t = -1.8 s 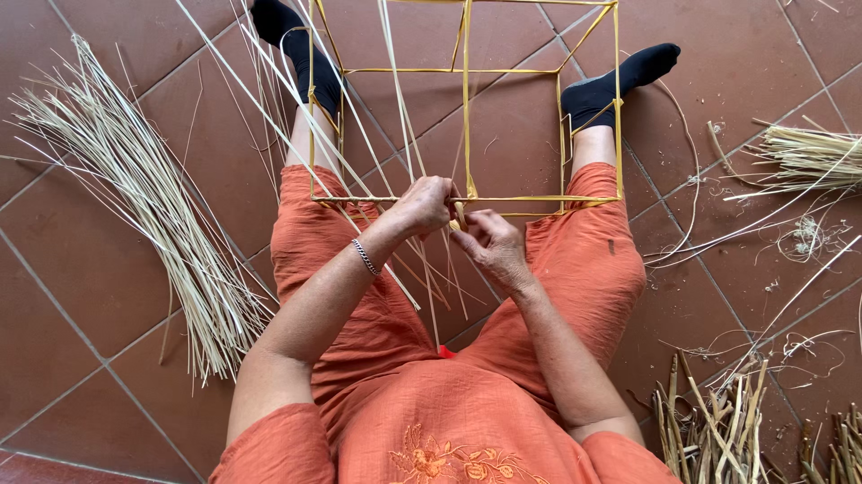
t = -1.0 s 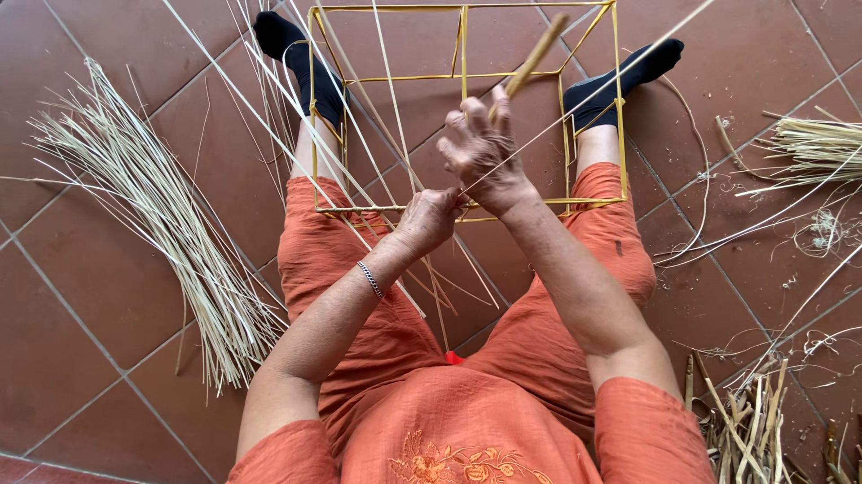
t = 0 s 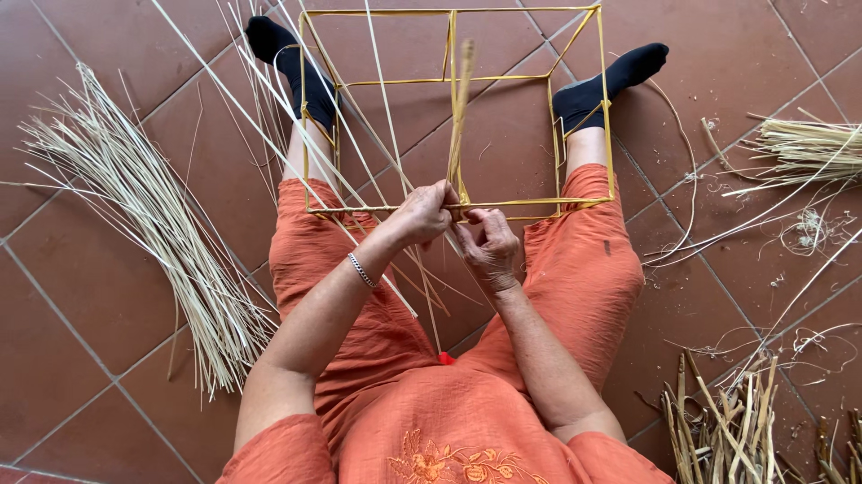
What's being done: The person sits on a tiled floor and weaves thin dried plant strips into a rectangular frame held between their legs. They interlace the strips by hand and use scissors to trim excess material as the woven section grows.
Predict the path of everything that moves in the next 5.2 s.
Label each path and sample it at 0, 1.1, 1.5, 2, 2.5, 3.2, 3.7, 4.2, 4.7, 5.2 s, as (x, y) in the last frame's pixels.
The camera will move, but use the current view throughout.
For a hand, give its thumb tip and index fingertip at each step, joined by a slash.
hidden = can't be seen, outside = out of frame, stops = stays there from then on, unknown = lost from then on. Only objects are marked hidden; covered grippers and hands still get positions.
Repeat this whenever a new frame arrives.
yellow rectangular wire frame: (454, 110) (455, 99) (455, 99) (455, 99) (455, 99) (453, 87) (451, 93) stops
flat tan weaving strip: (459, 128) (471, 237) (469, 239) (498, 232) (471, 293) (512, 142) (477, 204) (465, 212) (565, 153) (469, 211)
left hand: (442, 214)/(449, 209) (480, 272)/(483, 274) (474, 277)/(476, 278) (423, 275)/(423, 281) (467, 271)/(470, 284) (453, 196)/(462, 177) (457, 197)/(458, 196) (450, 193)/(462, 175) (466, 194)/(471, 177) (466, 204)/(468, 197)
right hand: (456, 223)/(469, 212) (494, 275)/(491, 272) (482, 280)/(486, 279) (547, 229)/(548, 233) (470, 256)/(473, 229) (518, 121)/(525, 133) (482, 210)/(482, 206) (465, 222)/(467, 220) (472, 158)/(491, 150) (468, 223)/(481, 207)

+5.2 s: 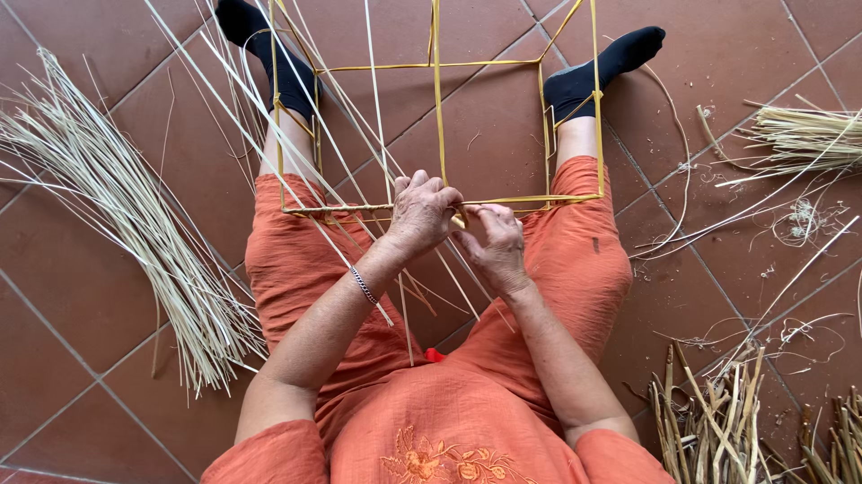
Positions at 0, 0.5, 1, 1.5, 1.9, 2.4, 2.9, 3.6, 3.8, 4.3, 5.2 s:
yellow rectangular wire frame: (439, 100) (439, 95) (432, 99) (438, 125) (438, 125) (438, 125) (438, 125) (438, 125) (437, 101) (441, 110) (440, 109)
flat tan weaving strip: (459, 219) (568, 157) (456, 224) (485, 241) (505, 250) (506, 248) (500, 255) (471, 238) (473, 232) (526, 178) (463, 212)
thin pale reed (first): hidden hidden hidden hidden hidden (223, 155) (135, 280) (469, 139) (461, 149) (462, 156) (465, 158)
left hand: (456, 211)/(458, 204) (456, 208)/(462, 189) (449, 213)/(459, 196) (214, 226)/(216, 223) (282, 227)/(274, 233) (278, 227)/(278, 220) (213, 318)/(216, 314) (463, 177)/(463, 171) (461, 194)/(458, 190) (471, 206)/(467, 196) (465, 195)/(461, 194)
right hand: (459, 231)/(472, 215) (470, 171)/(482, 168) (462, 234)/(466, 226) (486, 248)/(492, 247) (501, 265)/(509, 267) (501, 264)/(508, 267) (498, 271)/(504, 271) (476, 266)/(479, 259) (482, 254)/(484, 247) (483, 164)/(485, 157) (468, 221)/(469, 219)

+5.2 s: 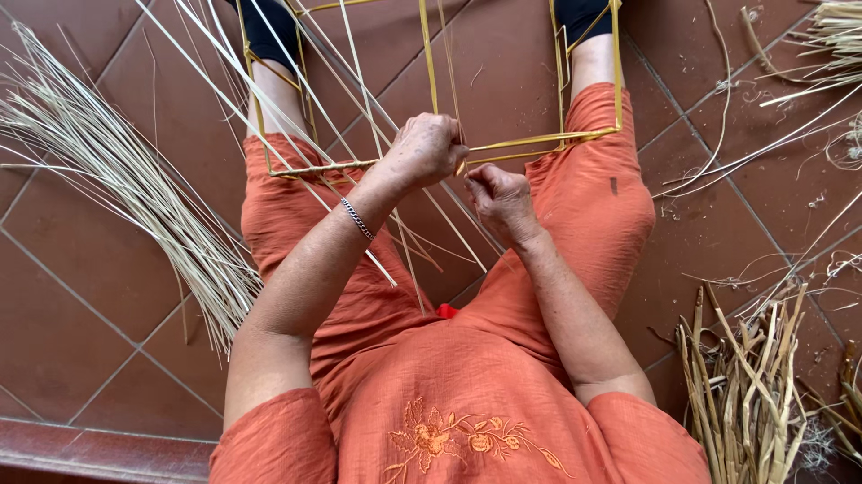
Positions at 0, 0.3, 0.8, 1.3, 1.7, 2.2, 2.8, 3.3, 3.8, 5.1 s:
flat tan weaving strip: (462, 169) (458, 185) (457, 173) (487, 156) (478, 153) (477, 180) (503, 159) (486, 180) (528, 202) (490, 187)
thin pale reed (first): (455, 108) (458, 99) (481, 100) (464, 108) (452, 94) (456, 90) (482, 103) (456, 99) stops
thin pale reed (second): hidden hidden hidden hidden hidden hidden hidden hidden (244, 156) (246, 108)
left hand: (463, 150)/(459, 149) (461, 155)/(453, 154) (465, 154)/(458, 147) (465, 162)/(457, 141) (469, 167)/(470, 152) (465, 170)/(469, 155) (469, 175)/(480, 162) (417, 168)/(422, 120) (239, 186)/(242, 188) (265, 120)/(252, 109)
right hand: (467, 179)/(469, 176) (462, 185)/(468, 183) (444, 183)/(446, 178) (500, 155)/(514, 155) (479, 126)/(490, 120) (477, 187)/(489, 179) (510, 131)/(515, 121) (489, 192)/(492, 192) (522, 218)/(528, 221) (497, 203)/(501, 197)

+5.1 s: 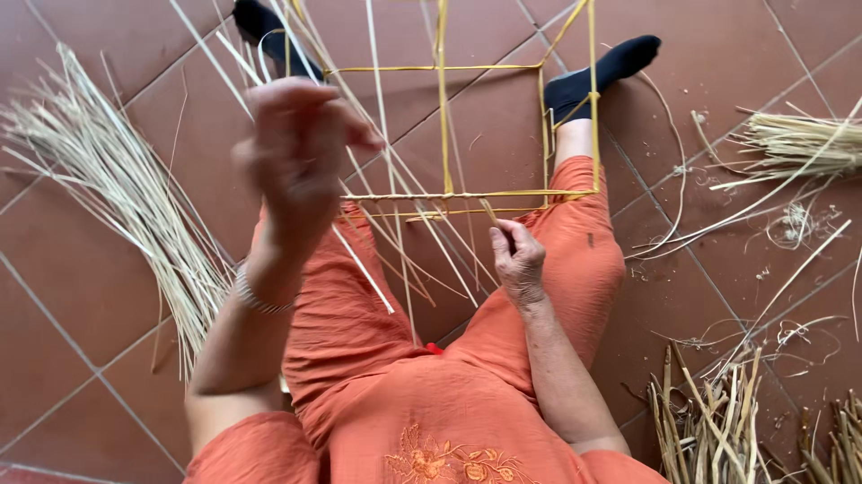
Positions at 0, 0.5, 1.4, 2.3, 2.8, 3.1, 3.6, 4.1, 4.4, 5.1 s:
yellow rectangular wire frame: (442, 94) (442, 94) (453, 100) (445, 80) (448, 83) (446, 82) (451, 84) (443, 82) (446, 87) (453, 111)
flat tan weaving strip: (489, 212) (488, 203) (510, 170) (487, 196) (483, 195) (488, 196) (505, 178) (504, 196) (508, 184) (506, 210)
thin pale reed (second): (317, 101) (508, 140) (511, 143) (505, 120) (494, 112) (507, 115) (525, 122) (528, 118) (514, 116) (476, 154)
left hand: (328, 114)/(323, 102) (486, 171)/(482, 164) (484, 165)/(481, 156) (481, 179)/(479, 177) (486, 183)/(485, 181) (489, 183)/(499, 169) (489, 192)/(492, 171) (489, 195)/(493, 193) (493, 192)/(502, 170) (490, 196)/(494, 154)
right hand: (495, 227)/(499, 222) (493, 220)/(490, 215) (548, 160)/(535, 168) (487, 199)/(490, 199) (482, 203)/(485, 202) (490, 202)/(490, 202) (508, 159)/(531, 162) (504, 209)/(513, 202) (514, 173)/(525, 174) (506, 214)/(509, 217)

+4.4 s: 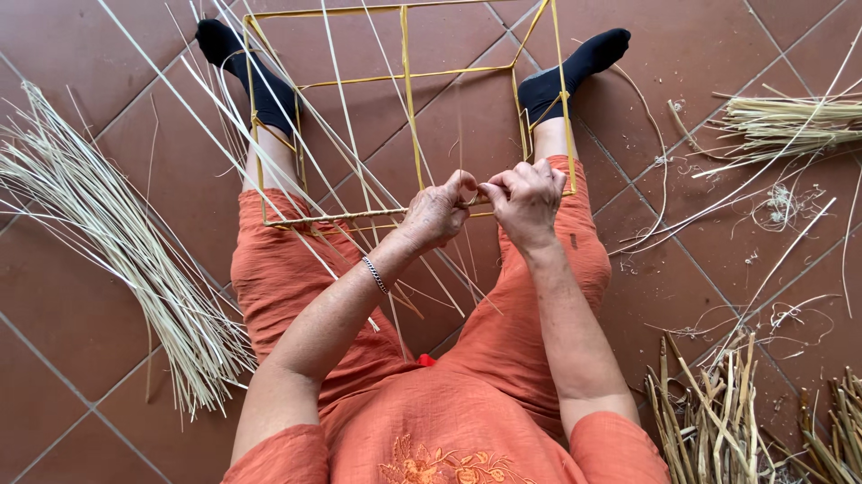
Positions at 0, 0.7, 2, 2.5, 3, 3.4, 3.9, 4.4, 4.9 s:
yellow rectangular wire frame: (409, 106) (418, 129) (418, 129) (418, 129) (418, 129) (418, 107) (417, 117) (424, 110) (422, 117)
flat tan weaving strip: (478, 198) (480, 222) (516, 249) (501, 239) (493, 226) (499, 204) (503, 170) (487, 215) (481, 224)
thin pale reed (second): (461, 141) (421, 185) (421, 185) (421, 185) hidden hidden hidden hidden hidden
thin tan reed: hidden hidden (228, 194) (59, 216) (477, 116) (476, 122) (477, 134) (478, 137) (469, 142)
left hand: (465, 207)/(472, 184) (459, 212)/(461, 170) (249, 247)/(249, 243) (201, 258)/(177, 245) (484, 176)/(480, 168) (485, 195)/(482, 190) (482, 200)/(487, 188) (484, 203)/(485, 200) (487, 203)/(484, 204)
right hand: (482, 186)/(494, 187) (480, 227)/(484, 229) (511, 263)/(517, 258) (507, 252)/(508, 248) (502, 240)/(502, 239) (505, 204)/(514, 206) (518, 191)/(526, 197) (488, 228)/(489, 224) (480, 230)/(476, 226)

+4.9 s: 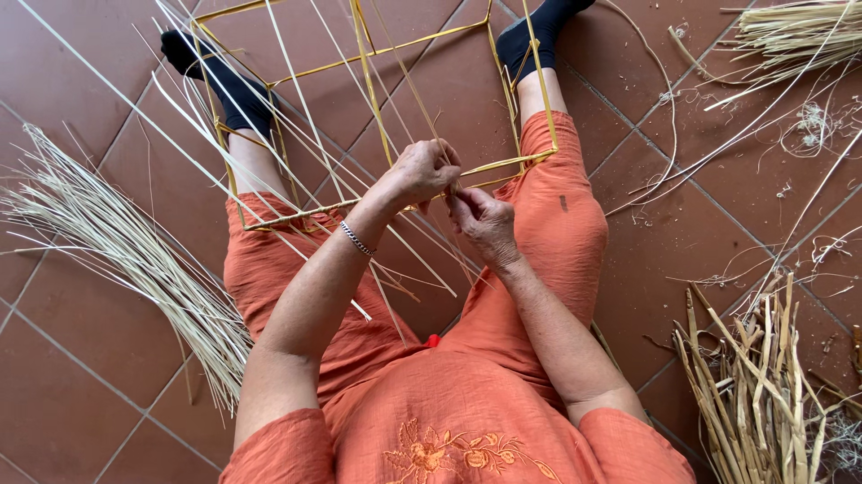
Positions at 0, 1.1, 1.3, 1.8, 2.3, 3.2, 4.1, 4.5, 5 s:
yellow rectangular wire frame: (374, 91) (368, 82) (370, 82) (366, 88) (371, 87) (375, 87) (419, 108) (420, 115) (424, 128)
flat tan weaving strip: (454, 192) (462, 176) (465, 168) (469, 184) (481, 173) (468, 179) (454, 176) (444, 164) (442, 175)
thin tan reed: (422, 108) (429, 90) (435, 94) (452, 103) (433, 103) (452, 101) (418, 116) hidden hidden
long brown dried stalk: hidden hidden hidden hidden hidden hidden (589, 343) (598, 353) (644, 366)
left hand: (453, 169)/(452, 170) (459, 183)/(450, 165) (456, 181)/(450, 163) (452, 183)/(459, 185) (462, 186)/(457, 180) (468, 182)/(465, 171) (451, 175)/(446, 178) (442, 164)/(435, 168) (442, 171)/(435, 180)
right hand: (453, 199)/(450, 196) (477, 177)/(471, 165) (472, 155)/(477, 157) (477, 178)/(481, 175) (492, 148)/(502, 151) (475, 168)/(489, 174) (638, 366)/(637, 365) (587, 383)/(595, 385) (589, 432)/(605, 446)

